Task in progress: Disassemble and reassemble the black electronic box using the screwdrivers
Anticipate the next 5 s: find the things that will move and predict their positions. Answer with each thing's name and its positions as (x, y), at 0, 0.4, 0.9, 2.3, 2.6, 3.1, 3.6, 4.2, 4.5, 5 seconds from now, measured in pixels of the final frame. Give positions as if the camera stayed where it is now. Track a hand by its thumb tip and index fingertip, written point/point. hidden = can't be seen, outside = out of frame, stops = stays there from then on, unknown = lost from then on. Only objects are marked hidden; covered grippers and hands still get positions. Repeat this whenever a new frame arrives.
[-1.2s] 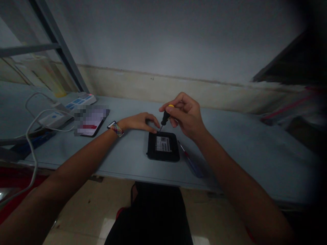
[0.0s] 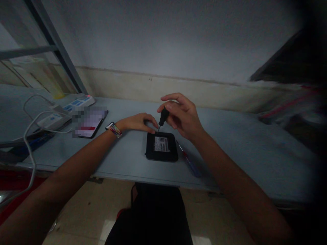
right hand: (164, 104)/(164, 103) (159, 106)/(171, 108) (161, 104)/(170, 108) (161, 106)/(162, 105) (160, 106)/(169, 110) (164, 104)/(162, 108) (163, 105)/(162, 104) (161, 105)/(159, 104) (157, 112)/(168, 109) (155, 119)/(155, 113)

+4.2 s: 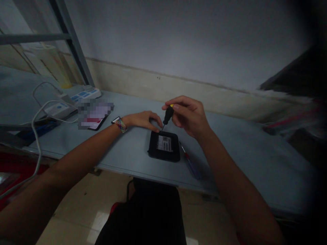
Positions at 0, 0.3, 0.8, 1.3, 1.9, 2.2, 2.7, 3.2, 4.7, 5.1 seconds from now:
yellow and black screwdriver: (168, 116) (169, 118) (169, 117) (162, 113) (160, 113) (163, 113) (174, 109) (176, 107) (180, 104) (179, 105)
left hand: (159, 132)/(162, 128) (159, 133)/(162, 128) (159, 129)/(162, 127) (157, 109)/(158, 116) (157, 110)/(157, 117) (156, 109)/(156, 117) (151, 114)/(157, 116) (152, 113)/(156, 113) (155, 108)/(152, 106) (155, 108)/(152, 107)
right hand: (171, 104)/(168, 103) (166, 110)/(177, 108) (163, 117)/(162, 111) (160, 114)/(161, 108) (158, 113)/(159, 109) (162, 110)/(163, 107) (178, 102)/(179, 104) (181, 100)/(182, 103) (187, 98)/(187, 101) (187, 98)/(186, 101)

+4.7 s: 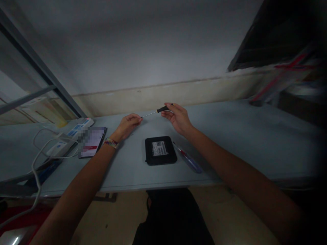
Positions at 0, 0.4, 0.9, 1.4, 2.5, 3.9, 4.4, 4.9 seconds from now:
yellow and black screwdriver: (161, 110) (161, 110) (161, 109) (163, 106) (172, 130) (170, 134) (172, 135) (174, 136)
left hand: (142, 120)/(139, 119) (142, 120)/(140, 119) (142, 119)/(139, 119) (143, 126)/(142, 120) (167, 156)/(172, 148) stops
right hand: (165, 103)/(166, 105) (164, 103)/(166, 105) (167, 103)/(171, 106) (171, 99)/(175, 103) (173, 124)/(168, 119) (173, 132)/(165, 126) (169, 140)/(169, 125) (173, 137)/(175, 126)

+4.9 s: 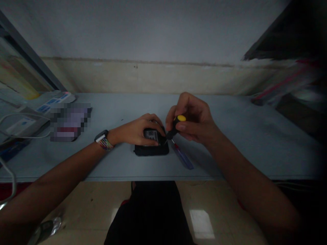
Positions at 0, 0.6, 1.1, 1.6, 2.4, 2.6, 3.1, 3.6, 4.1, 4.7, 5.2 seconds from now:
right hand: (174, 130)/(178, 116) (180, 127)/(175, 114) (174, 134)/(174, 115) (174, 133)/(181, 117) (177, 118)/(173, 118) (174, 127)/(181, 118) (174, 128)/(182, 120) (173, 122)/(175, 117) (173, 121)/(175, 119) (176, 130)/(182, 118) (177, 125)/(180, 119)

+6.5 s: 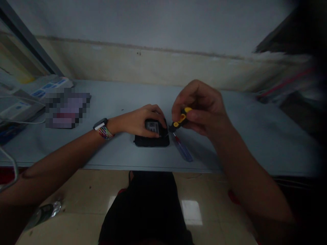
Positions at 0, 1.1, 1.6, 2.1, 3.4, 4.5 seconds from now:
yellow and black screwdriver: (178, 122) (179, 121) (179, 121) (187, 110) (143, 114) (157, 100)
left hand: (159, 138)/(166, 129) (159, 138)/(166, 129) (159, 138)/(166, 129) (159, 131)/(165, 126) (128, 93)/(131, 94) (133, 94)/(137, 100)
right hand: (188, 113)/(183, 105) (178, 122)/(188, 107) (182, 119)/(189, 112) (175, 114)/(172, 109) (142, 117)/(137, 111) (156, 102)/(155, 97)

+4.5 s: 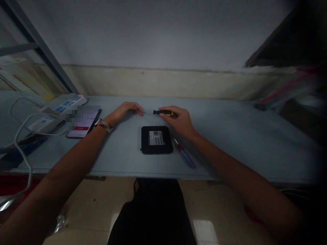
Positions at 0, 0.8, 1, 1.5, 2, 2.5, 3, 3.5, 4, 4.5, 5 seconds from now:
left hand: (138, 107)/(142, 112) (140, 110)/(141, 110) (140, 111)/(141, 110) (140, 112)/(141, 110) (140, 113)/(141, 110) (140, 114)/(141, 110) stops
right hand: (159, 114)/(158, 110) (161, 112)/(159, 109) (161, 113)/(160, 109) (162, 113)/(160, 110) (162, 113)/(160, 110) (163, 113)/(168, 107) (163, 113)/(168, 109) (163, 114)/(166, 109) stops

